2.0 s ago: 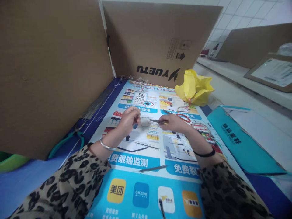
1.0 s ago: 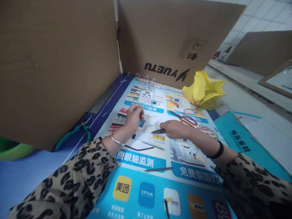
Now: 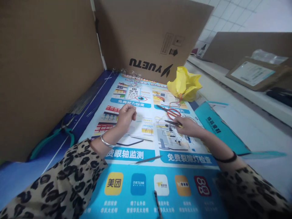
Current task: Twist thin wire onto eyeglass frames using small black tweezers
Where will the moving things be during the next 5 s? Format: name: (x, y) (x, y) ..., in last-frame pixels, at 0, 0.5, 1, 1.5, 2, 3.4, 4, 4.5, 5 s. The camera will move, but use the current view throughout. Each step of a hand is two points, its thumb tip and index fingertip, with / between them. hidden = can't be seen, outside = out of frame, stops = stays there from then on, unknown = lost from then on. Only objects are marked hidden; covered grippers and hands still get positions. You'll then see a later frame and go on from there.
black pliers with yellow handles: (174, 123) (161, 121) (161, 122) (177, 124) (174, 132) (153, 114) (154, 114) (159, 113) (159, 113)
thin wire frame: (143, 123) (146, 122) (151, 124) (150, 124) (149, 124) (148, 121) (148, 123) stops
left hand: (136, 109)/(134, 110) (139, 110)/(137, 112) (149, 121)/(148, 123) (146, 120)/(145, 122) (144, 118)/(143, 119) (143, 115)/(143, 116) (147, 118)/(146, 119) (147, 116)/(145, 116) (146, 114)/(143, 116)
right hand: (176, 128)/(175, 126) (166, 126)/(164, 125) (165, 129)/(163, 127) (178, 129)/(180, 129) (176, 134)/(175, 133) (151, 117)/(150, 115) (151, 119)/(151, 118) (155, 118)/(154, 117) (154, 118)/(154, 117)

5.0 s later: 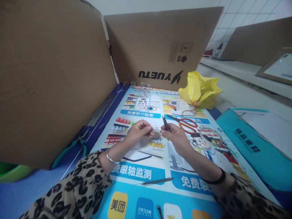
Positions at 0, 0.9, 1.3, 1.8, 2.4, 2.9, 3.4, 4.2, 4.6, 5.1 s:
black pliers with yellow handles: (167, 125) (163, 131) (166, 127) (171, 124) (169, 124) (170, 124) (174, 122) (162, 129) stops
left hand: (152, 127)/(150, 129) (154, 130)/(153, 131) (156, 127)/(155, 127) (161, 122)/(160, 124) (161, 122)/(161, 124) (153, 117)/(155, 119) (151, 116)/(151, 119) (155, 118)/(155, 118) (155, 120)/(155, 120) (155, 121)/(156, 120)
right hand: (162, 131)/(162, 129) (159, 134)/(161, 136) (161, 131)/(163, 131) (164, 127)/(166, 128) (163, 128)/(164, 128) (167, 124)/(163, 125) (169, 123)/(169, 126) (164, 127)/(162, 138) stops

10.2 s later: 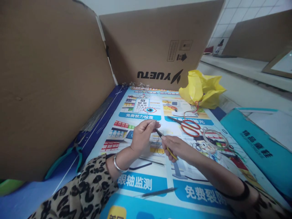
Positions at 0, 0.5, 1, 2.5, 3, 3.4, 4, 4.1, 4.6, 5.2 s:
black pliers with yellow handles: (162, 136) (161, 135) (163, 134) (164, 136) (162, 136) (163, 135) (163, 136) (165, 133) (170, 130) (169, 129)
left hand: (154, 122)/(157, 123) (154, 123)/(158, 123) (156, 124)/(159, 125) (158, 124)/(156, 126) (155, 122)/(156, 127) (154, 123)/(155, 128) (150, 123)/(148, 129) (151, 125)/(148, 131) (155, 134)/(151, 138) (159, 134)/(158, 138)
right hand: (161, 136)/(165, 148) (161, 136)/(164, 147) (162, 136)/(166, 146) (163, 138)/(166, 142) (163, 138)/(169, 146) (163, 138)/(170, 146) (162, 139)/(168, 146) (164, 136)/(170, 144) (163, 137)/(165, 138) (161, 137)/(163, 137)

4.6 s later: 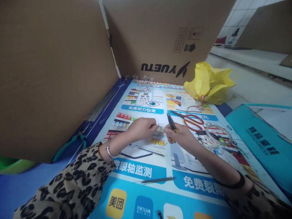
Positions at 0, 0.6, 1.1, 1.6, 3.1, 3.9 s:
black pliers with yellow handles: (172, 123) (171, 122) (180, 113) (180, 114) (181, 118) (185, 117)
left hand: (157, 126)/(152, 130) (161, 126)/(160, 130) (149, 121)/(149, 121) (154, 124)/(151, 124) (152, 120)/(150, 120) (156, 122)/(155, 123)
right hand: (165, 129)/(167, 131) (163, 129)/(165, 129) (169, 118)/(173, 119) (169, 118)/(173, 120) (171, 122)/(173, 123) (174, 120)/(176, 121)

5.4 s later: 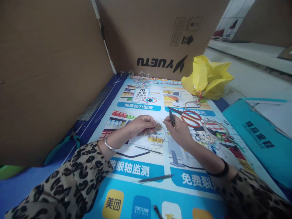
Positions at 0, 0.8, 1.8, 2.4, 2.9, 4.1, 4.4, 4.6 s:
black pliers with yellow handles: (172, 119) (172, 118) (174, 117) (168, 124) (165, 125) (165, 127) stops
right hand: (165, 121)/(166, 122) (163, 123)/(164, 123) (163, 121)/(165, 123) (173, 123)/(172, 124) (174, 125)/(173, 126) (169, 128)/(171, 128) stops

